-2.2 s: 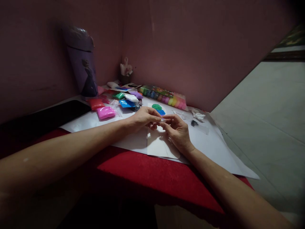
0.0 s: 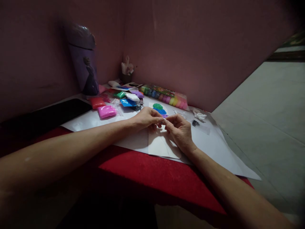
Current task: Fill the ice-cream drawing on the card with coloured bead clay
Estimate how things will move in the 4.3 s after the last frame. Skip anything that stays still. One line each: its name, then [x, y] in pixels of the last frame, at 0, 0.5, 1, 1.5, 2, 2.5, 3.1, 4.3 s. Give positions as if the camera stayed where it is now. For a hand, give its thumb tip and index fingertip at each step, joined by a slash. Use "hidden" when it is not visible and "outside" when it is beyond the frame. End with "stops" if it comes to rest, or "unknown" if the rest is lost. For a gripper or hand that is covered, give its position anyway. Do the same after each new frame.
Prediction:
left hand: [165, 120]/[164, 123] [161, 112]/[160, 116] [166, 119]/[162, 123] [165, 119]/[165, 120] [165, 119]/[163, 120] [163, 117]/[162, 118] [164, 120]/[162, 120] [164, 124]/[161, 123]
right hand: [163, 120]/[166, 122] [168, 116]/[171, 118] [163, 120]/[165, 121] [164, 119]/[165, 121] [165, 119]/[167, 119] [165, 119]/[166, 120] [164, 120]/[163, 121] [162, 123]/[161, 123]

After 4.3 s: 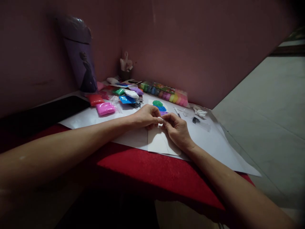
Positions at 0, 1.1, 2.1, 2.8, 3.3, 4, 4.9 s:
left hand: [164, 121]/[161, 120] [163, 121]/[160, 121] [161, 122]/[160, 122] [159, 123]/[158, 122] stops

